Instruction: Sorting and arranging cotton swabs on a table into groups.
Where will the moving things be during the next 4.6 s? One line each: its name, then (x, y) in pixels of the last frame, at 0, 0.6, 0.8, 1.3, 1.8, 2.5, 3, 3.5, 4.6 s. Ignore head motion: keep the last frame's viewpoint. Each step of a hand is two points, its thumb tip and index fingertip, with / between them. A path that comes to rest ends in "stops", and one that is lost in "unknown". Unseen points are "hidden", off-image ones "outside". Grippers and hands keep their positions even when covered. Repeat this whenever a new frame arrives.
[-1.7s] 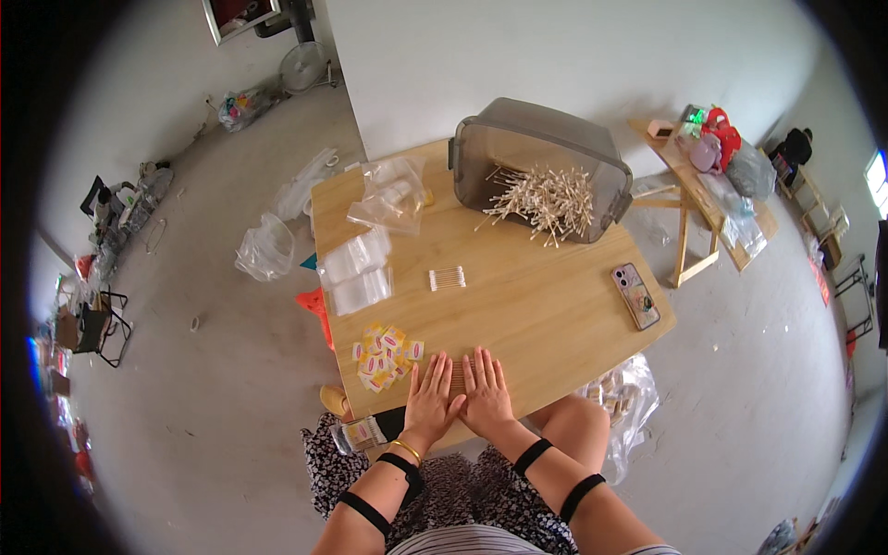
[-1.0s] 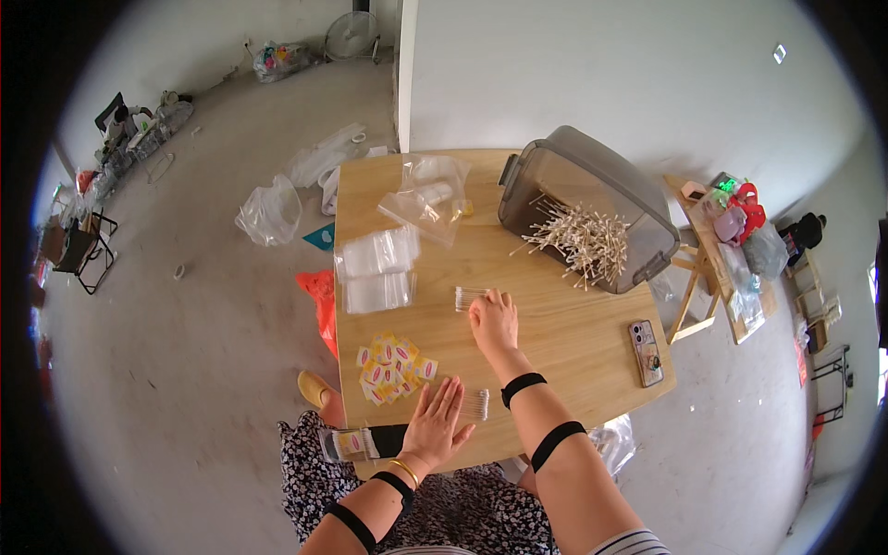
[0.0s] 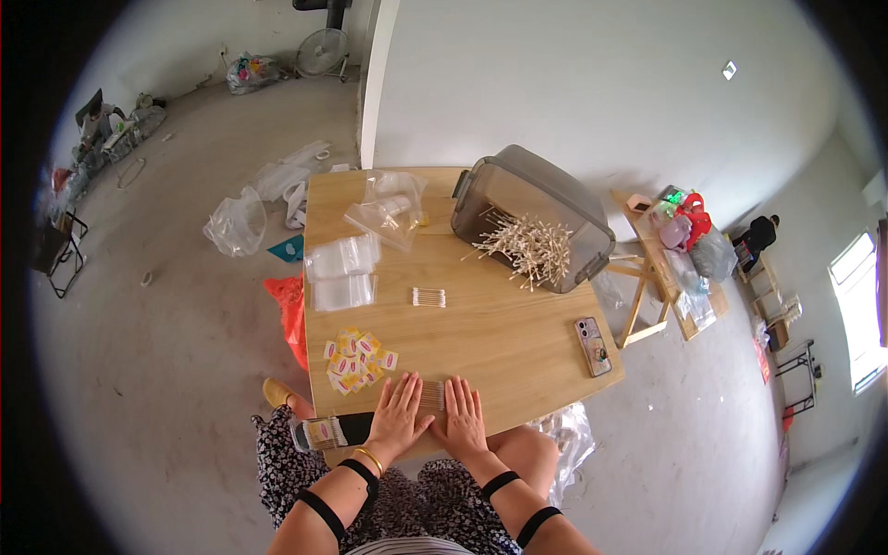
row of cotton swabs: (433, 395) (423, 400) (422, 399) (424, 400) (372, 418) (346, 427) (347, 424) hidden hidden
left hand: (433, 417)/(418, 379) (432, 418)/(406, 378) (430, 418)/(405, 378) (433, 420)/(415, 383) (296, 414)/(282, 405) (299, 405)/(315, 424) (305, 406)/(312, 419) (307, 407)/(303, 394) (449, 342)/(430, 306)
right hand: (429, 419)/(451, 381) (421, 421)/(441, 381) (420, 420)/(438, 381) (415, 413)/(435, 377) (374, 430)/(383, 395) (345, 446)/(350, 406) (335, 450)/(351, 407) (457, 362)/(461, 356) (477, 260)/(476, 256)

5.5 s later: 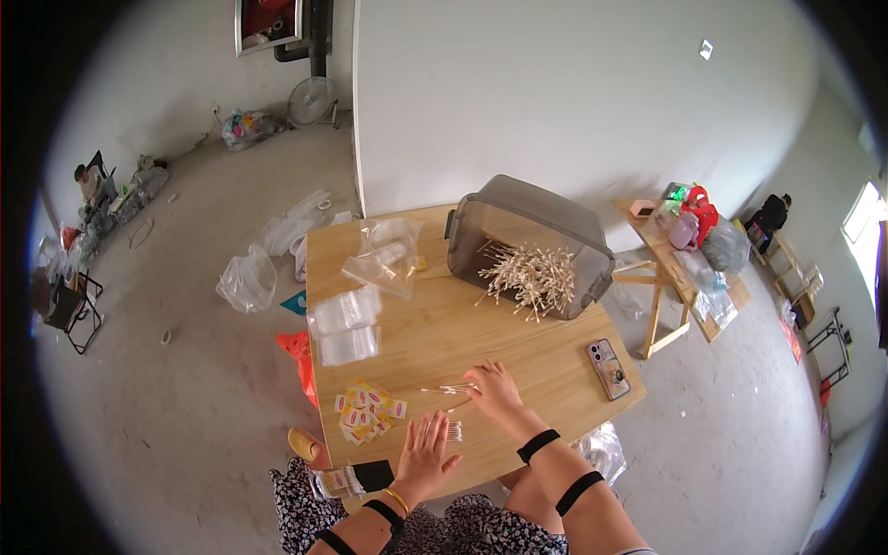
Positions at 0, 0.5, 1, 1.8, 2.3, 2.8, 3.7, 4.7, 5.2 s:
left hand: (461, 457)/(444, 420) (457, 419)/(437, 382) (417, 408)/(417, 403) (436, 423)/(433, 404) unknown
right hand: (470, 392)/(467, 376) (467, 403)/(465, 378) (466, 399)/(465, 393) (457, 408)/(456, 402) (488, 422)/(499, 401) (480, 426)/(491, 407) (476, 424)/(490, 405) (478, 425)/(489, 403) (435, 452)/(451, 415)

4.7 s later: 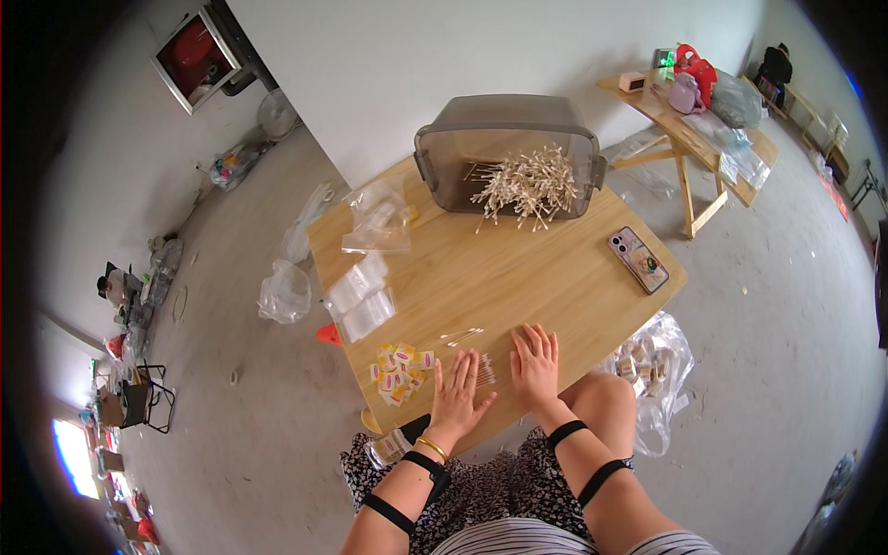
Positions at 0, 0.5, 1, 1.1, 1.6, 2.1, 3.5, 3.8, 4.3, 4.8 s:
small labeled zip bag of cotton swabs: (388, 447) (388, 447) (388, 447) (388, 447) (396, 446) (408, 437) (404, 437) (396, 442) (391, 445) (329, 462)
row of cotton swabs: (481, 369) (474, 376) (480, 373) (480, 372) (453, 409) (433, 425) hidden hidden hidden hidden
left hand: (497, 394)/(472, 353) (489, 388)/(452, 358) (492, 388)/(469, 357) (490, 389)/(469, 356) (370, 428)/(351, 415) (382, 424)/(399, 431) (399, 434)/(403, 433) (404, 434)/(407, 431) (402, 435)/(407, 431) (335, 457)/(344, 446)
right hand: (513, 355)/(519, 329) (479, 393)/(484, 352) (479, 395)/(485, 352) (478, 395)/(484, 350) (457, 424)/(455, 385) (447, 435)/(436, 402) (430, 442)/(417, 413) (425, 439)/(418, 417) (425, 443)/(417, 435) (360, 458)/(363, 452)

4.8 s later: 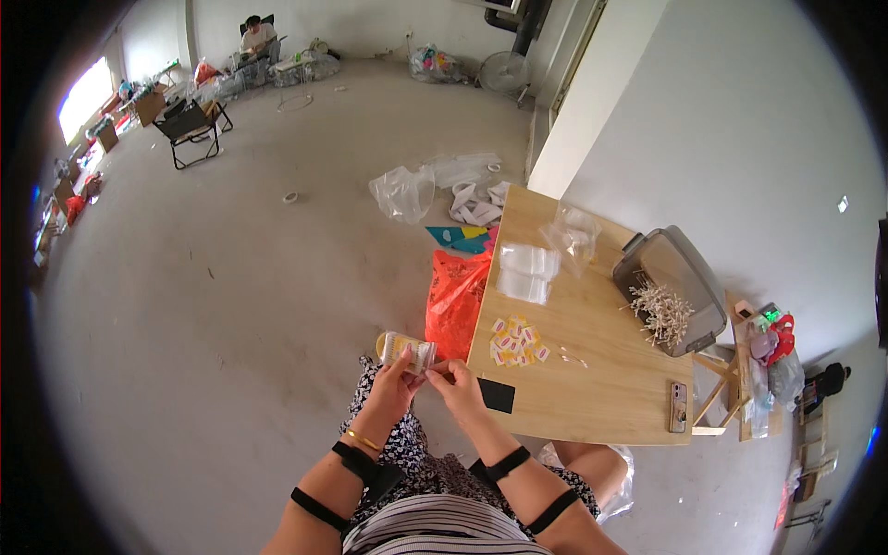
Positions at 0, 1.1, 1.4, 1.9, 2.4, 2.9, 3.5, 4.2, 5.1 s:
small labeled zip bag of cotton swabs: (412, 354) (547, 481) (556, 480) (540, 480) (548, 476) (546, 470) (548, 460) (528, 424) (496, 414)
left hand: (406, 353)/(416, 351) (535, 477)/(554, 460) (543, 478)/(555, 455) (538, 475)/(546, 463) (536, 469)/(544, 448) (539, 455)/(543, 436) (536, 438)/(538, 428) (523, 405)/(513, 401) (496, 406)/(482, 400)
right hand: (428, 373)/(431, 370) (565, 485)/(573, 482) (568, 486)/(577, 481) (545, 488)/(552, 479) (564, 476)/(576, 464) (561, 449)/(558, 436) (559, 437)/(557, 430) (538, 408)/(540, 408) (494, 408)/(504, 413)

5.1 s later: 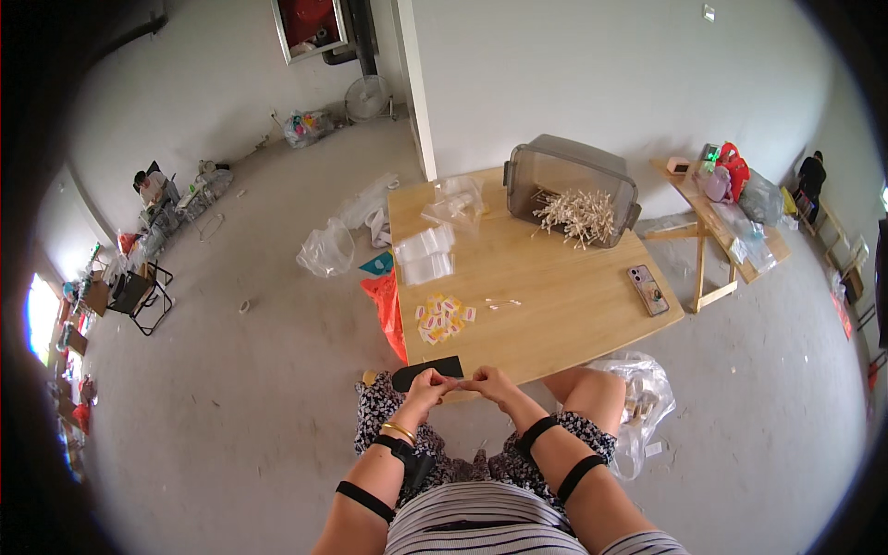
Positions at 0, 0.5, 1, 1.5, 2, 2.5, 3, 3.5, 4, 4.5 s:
small labeled zip bag of cotton swabs: (459, 388) (463, 389) (466, 391) (467, 377) (473, 372) (475, 382) (470, 381) (469, 359) (511, 396) (641, 416)
left hand: (457, 382)/(443, 383) (463, 384)/(450, 384) (466, 386)/(461, 379) (456, 362)/(456, 365) (465, 361)/(457, 367) (470, 370)/(462, 374) (484, 392)/(476, 381) (455, 368)/(452, 361) (519, 420)/(521, 392) (434, 394)/(426, 375)
right hand: (457, 384)/(472, 384) (462, 389)/(472, 383) (468, 373)/(471, 371) (478, 360)/(485, 359) (479, 357)/(487, 364) (475, 373)/(486, 378) (473, 364)/(475, 365) (487, 370)/(482, 363) (498, 385)/(490, 373) (639, 421)/(638, 425)

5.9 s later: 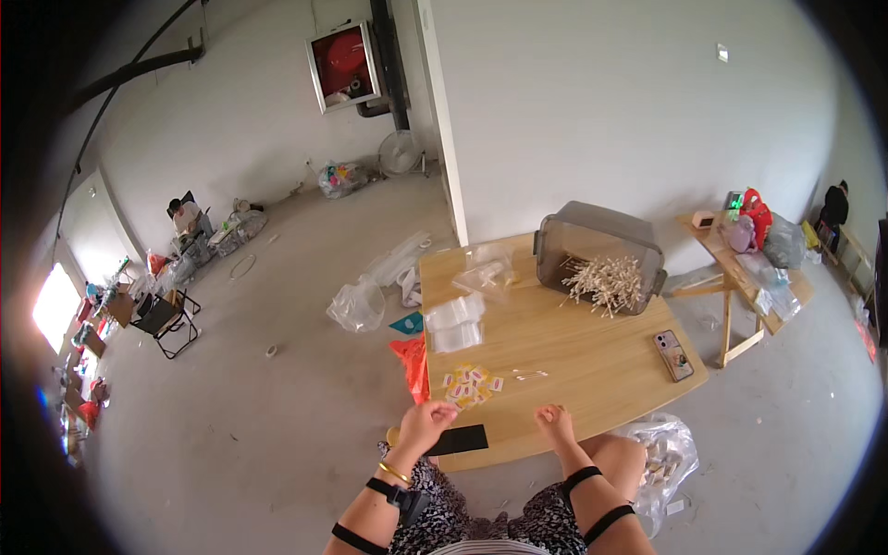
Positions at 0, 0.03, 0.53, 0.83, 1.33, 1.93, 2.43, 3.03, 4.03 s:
small empty clear zip bag: (457, 337) (457, 337) (457, 337) (450, 335) (467, 378) (454, 418) (457, 422) (466, 430) (469, 445)
left hand: (455, 416)/(450, 411) (450, 412)/(445, 408) (424, 350)/(419, 350) (430, 350)/(422, 354) (440, 393)/(435, 395) (426, 419)/(417, 420) (423, 418)/(416, 419) (436, 426)/(462, 400) (472, 445)/(458, 444)
right hand: (540, 413)/(544, 407) (533, 414)/(540, 406) (526, 426)/(538, 404) (524, 429)/(537, 407) (526, 413)/(536, 400) (475, 414)/(463, 415) (483, 413)/(479, 418) (491, 423)/(491, 429) (486, 431)/(488, 434)

